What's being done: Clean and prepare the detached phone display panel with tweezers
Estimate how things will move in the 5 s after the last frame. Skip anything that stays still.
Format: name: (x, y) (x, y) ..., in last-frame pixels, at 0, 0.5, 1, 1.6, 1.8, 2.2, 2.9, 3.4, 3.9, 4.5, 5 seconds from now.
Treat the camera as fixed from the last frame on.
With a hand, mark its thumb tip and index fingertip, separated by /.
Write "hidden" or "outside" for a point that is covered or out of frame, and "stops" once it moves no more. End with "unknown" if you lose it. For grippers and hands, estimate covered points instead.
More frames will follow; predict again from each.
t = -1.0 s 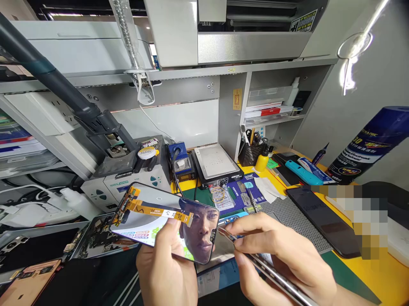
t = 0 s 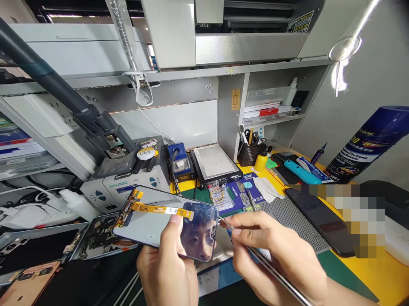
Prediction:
phone display panel with orange flex cable: (167, 223) (164, 223) (168, 223) (177, 222) (172, 222) (164, 225) (166, 224) (170, 221) (181, 222) stops
silver metal tweezers: (268, 266) (284, 262) (284, 261) (265, 281) (264, 281) (262, 280) (265, 283) (265, 284) (263, 284) (266, 283) (268, 284)
left hand: (174, 207)/(167, 200) (169, 211)/(166, 205) (173, 208)/(170, 201) (175, 208)/(181, 207) (171, 208)/(173, 201) (177, 209)/(180, 216) (177, 210)/(172, 207) (177, 209)/(182, 210) (184, 204)/(191, 212) (186, 203)/(196, 212) (187, 204)/(192, 208)
right hand: (241, 242)/(234, 241) (243, 240)/(238, 247) (239, 240)/(235, 249) (237, 263)/(237, 281) (237, 263)/(235, 283) (240, 262)/(230, 280) (239, 262)/(230, 280) (235, 268)/(231, 286) (236, 266)/(227, 282) stops

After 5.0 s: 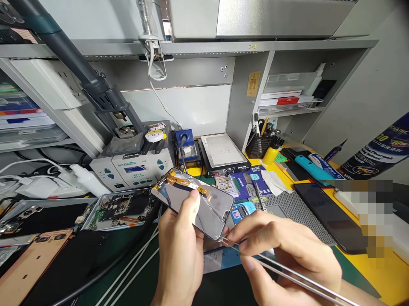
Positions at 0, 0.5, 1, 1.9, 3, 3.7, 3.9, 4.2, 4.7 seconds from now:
phone display panel with orange flex cable: (194, 203) (194, 203) (193, 202) (183, 200) (205, 244) outside outside (217, 249) (192, 204)
silver metal tweezers: (286, 271) (287, 272) (282, 272) (329, 227) (357, 238) (294, 241) (305, 239) (283, 195) (257, 175)
left hand: (198, 187)/(202, 192) (198, 187)/(203, 194) (198, 187)/(204, 196) (194, 196)/(195, 191) (144, 251)/(160, 242) outside (206, 283)/outside (206, 205)/(247, 221) (178, 184)/(207, 186)
right hand: (249, 250)/(242, 262) (250, 254)/(245, 266) (243, 253)/(240, 261) (275, 193)/(254, 228) (243, 216)/(258, 228) (217, 237)/(238, 251) (218, 234)/(248, 247) (249, 155)/(243, 177) (253, 182)/(257, 187)

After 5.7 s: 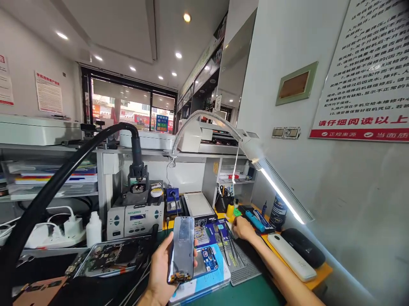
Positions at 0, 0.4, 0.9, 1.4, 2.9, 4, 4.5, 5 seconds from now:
phone display panel with orange flex cable: (182, 249) (184, 251) (184, 252) (186, 255) (180, 249) (181, 254) (183, 236) (189, 238)
small white wiping cloth: hidden (206, 225) (189, 231) (185, 249) (180, 262) (211, 208) hidden hidden
left hand: (179, 234)/(190, 232) (181, 232)/(191, 230) (181, 232)/(191, 232) (183, 232)/(195, 232) (178, 229)/(188, 228) (180, 230)/(195, 245) (190, 238)/(188, 230) (197, 242)/(188, 227)

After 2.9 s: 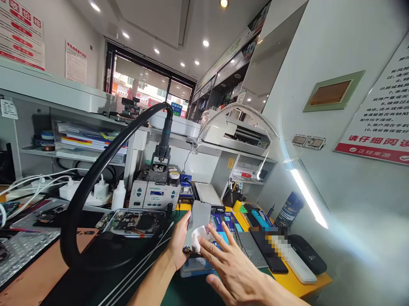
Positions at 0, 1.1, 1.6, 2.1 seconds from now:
phone display panel with orange flex cable: (197, 228) (203, 231) (204, 217) (210, 219)
small white wiping cloth: (199, 238) (226, 199) hidden hidden
left hand: (198, 210)/(206, 211) (202, 211)/(215, 226) (212, 219)/(206, 212) (218, 224)/(209, 210)
right hand: (209, 282)/(195, 244) (226, 206)/(226, 198) (217, 208)/(211, 224) (222, 207)/(217, 225)

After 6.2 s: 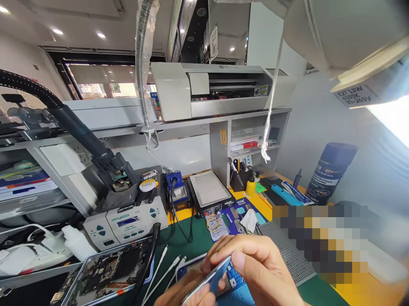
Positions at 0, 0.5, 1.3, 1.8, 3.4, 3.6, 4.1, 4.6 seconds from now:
phone display panel with orange flex cable: (206, 287) (198, 291) (198, 288) (203, 295) (148, 274) (144, 267) (150, 249) (154, 259)
right hand: (231, 254)/(212, 269) (212, 230)/(215, 256) (206, 227)/(208, 246) (200, 228)/(204, 247) outside (200, 287)/(193, 295) (197, 253)/(200, 268) (192, 282)/(195, 291)

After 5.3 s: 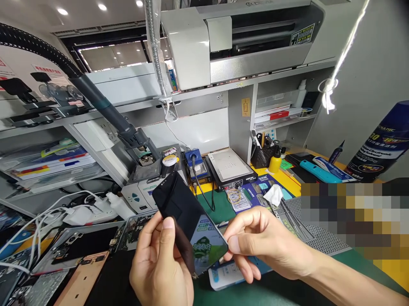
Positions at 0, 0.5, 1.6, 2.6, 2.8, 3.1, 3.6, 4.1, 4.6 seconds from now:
phone display panel with orange flex cable: (190, 223) (185, 225) (199, 228) (200, 227) (198, 228) (198, 230) (197, 233) (192, 234) (192, 235)
right hand: (227, 246)/(225, 249) (227, 245)/(228, 252) (228, 253)/(228, 248) (229, 257)/(228, 249) (223, 252)/(229, 248) (220, 245)/(228, 255) (220, 246)/(226, 256) (217, 260)/(224, 272) (224, 285)/(221, 277)

